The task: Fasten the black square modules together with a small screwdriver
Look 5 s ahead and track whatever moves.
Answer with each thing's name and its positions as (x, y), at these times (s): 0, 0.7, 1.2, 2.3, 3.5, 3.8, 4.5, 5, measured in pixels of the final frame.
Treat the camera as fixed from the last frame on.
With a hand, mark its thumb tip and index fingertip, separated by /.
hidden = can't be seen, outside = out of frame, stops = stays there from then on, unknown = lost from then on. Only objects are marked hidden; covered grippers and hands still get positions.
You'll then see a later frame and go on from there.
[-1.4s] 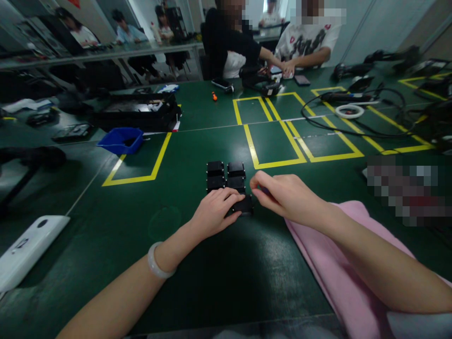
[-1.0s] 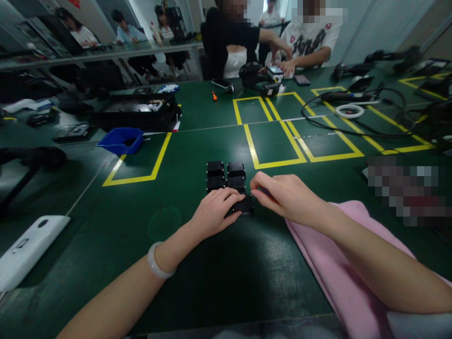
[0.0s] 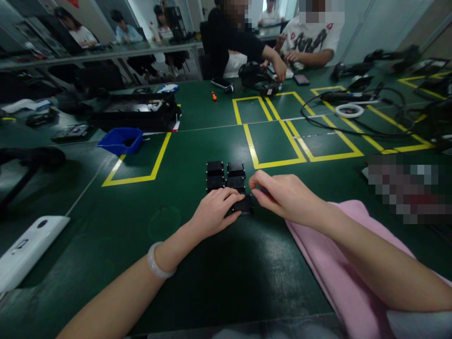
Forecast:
right hand: (254, 191)/(253, 189) (255, 194)/(252, 192) (254, 194)/(252, 191) (251, 194)/(254, 191) (254, 193)/(254, 191) (253, 194)/(253, 191) (255, 193)/(253, 187) (249, 199)/(254, 195)

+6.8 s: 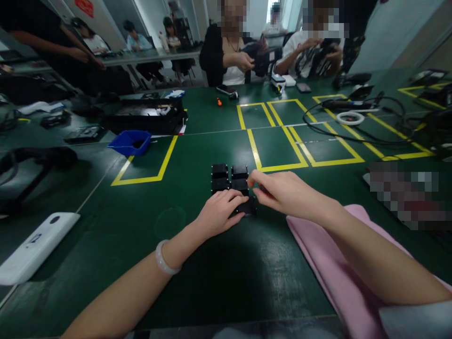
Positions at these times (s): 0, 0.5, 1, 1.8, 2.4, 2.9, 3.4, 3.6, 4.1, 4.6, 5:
small screwdriver: (256, 186) (262, 190) (261, 196) (262, 195) (262, 193) stops
right hand: (256, 191)/(253, 189) (263, 195)/(261, 194) (263, 200)/(265, 200) (262, 200)/(263, 199) (260, 196)/(262, 197) (260, 197)/(260, 195) stops

